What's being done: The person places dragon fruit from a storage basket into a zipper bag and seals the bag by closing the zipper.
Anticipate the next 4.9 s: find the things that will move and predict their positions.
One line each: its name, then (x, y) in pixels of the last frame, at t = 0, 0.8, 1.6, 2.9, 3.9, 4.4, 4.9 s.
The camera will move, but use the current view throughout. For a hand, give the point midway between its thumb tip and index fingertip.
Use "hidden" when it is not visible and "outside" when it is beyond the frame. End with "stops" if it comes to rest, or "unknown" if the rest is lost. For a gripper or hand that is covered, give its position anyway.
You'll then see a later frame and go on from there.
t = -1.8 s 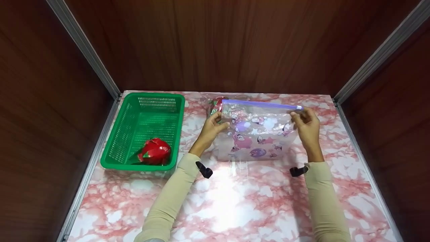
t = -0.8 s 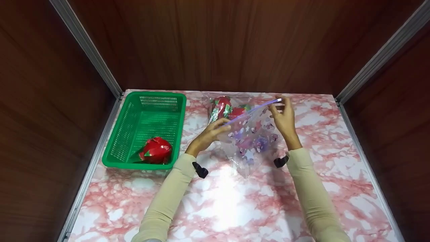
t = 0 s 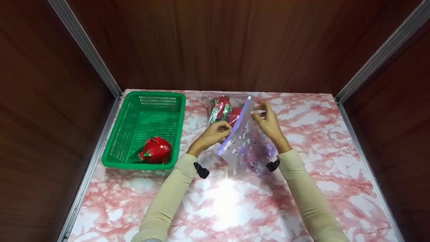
clear printed zipper bag with purple zip: (247, 141) (249, 149) (249, 149) (238, 150) stops
left hand: (235, 130) (235, 133) (231, 132) (213, 125) (216, 125) (210, 121) (194, 117)
right hand: (257, 105) (239, 123) (241, 123) (258, 123) (246, 121) stops

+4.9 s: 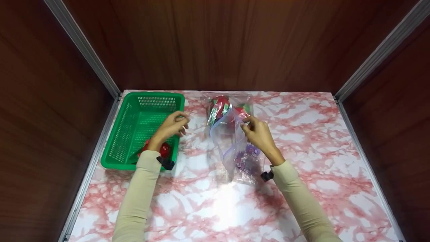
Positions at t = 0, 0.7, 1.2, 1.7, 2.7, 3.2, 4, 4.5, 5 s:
red dragon fruit with green tips: (159, 150) (159, 150) (159, 150) (159, 150) (156, 151) (158, 149) (158, 145) (158, 144) (159, 140)
left hand: (193, 117) (176, 118) (168, 122) (162, 129) (163, 142) (164, 139) (163, 138) stops

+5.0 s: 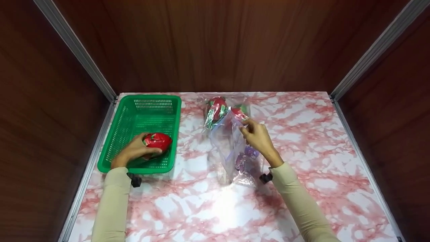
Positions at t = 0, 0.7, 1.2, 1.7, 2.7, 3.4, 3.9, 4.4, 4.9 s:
red dragon fruit with green tips: (157, 143) (154, 135) (156, 132) (157, 127) (167, 118) (173, 113) (179, 112) (185, 113) (193, 114)
left hand: (159, 139) (156, 130) (158, 127) (159, 121) (168, 112) (175, 108) (180, 107) (187, 107) (193, 108)

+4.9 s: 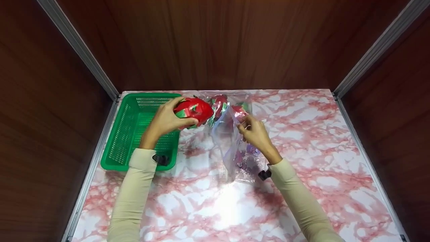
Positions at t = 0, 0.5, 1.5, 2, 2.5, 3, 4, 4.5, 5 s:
red dragon fruit with green tips: (194, 112) (202, 114) (216, 123) (217, 125) (218, 128) (221, 131) (221, 134) (222, 136) (223, 138)
left hand: (195, 106) (203, 108) (217, 116) (219, 119) (221, 123) (225, 129) (226, 131) (226, 133) (228, 136)

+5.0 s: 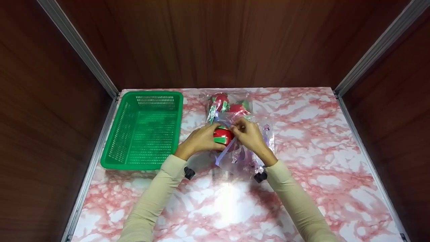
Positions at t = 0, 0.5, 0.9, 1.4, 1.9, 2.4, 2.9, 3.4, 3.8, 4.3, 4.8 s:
left hand: (228, 135) (228, 138) (227, 139) (227, 138) (228, 138) (228, 137) (225, 132) (222, 124) (205, 126) (213, 147) (217, 149)
right hand: (236, 125) (235, 127) (234, 128) (233, 128) (234, 118) (220, 117) (223, 118) (229, 116) (230, 116) (232, 115) (234, 115)

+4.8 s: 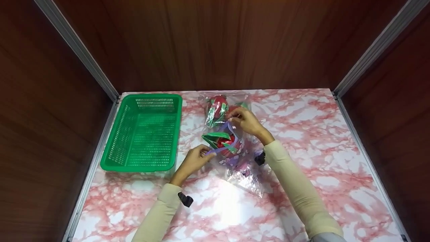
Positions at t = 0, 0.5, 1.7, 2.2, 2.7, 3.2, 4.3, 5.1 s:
clear printed zipper bag with purple zip: (238, 157) (233, 154) (226, 141) (226, 136) (229, 131) stops
left hand: (216, 151) (212, 146) (199, 124) (200, 117) (200, 112) (202, 110) (204, 110) (226, 92)
right hand: (232, 116) (238, 115) (259, 110) (264, 108) (270, 105) (272, 106) stops

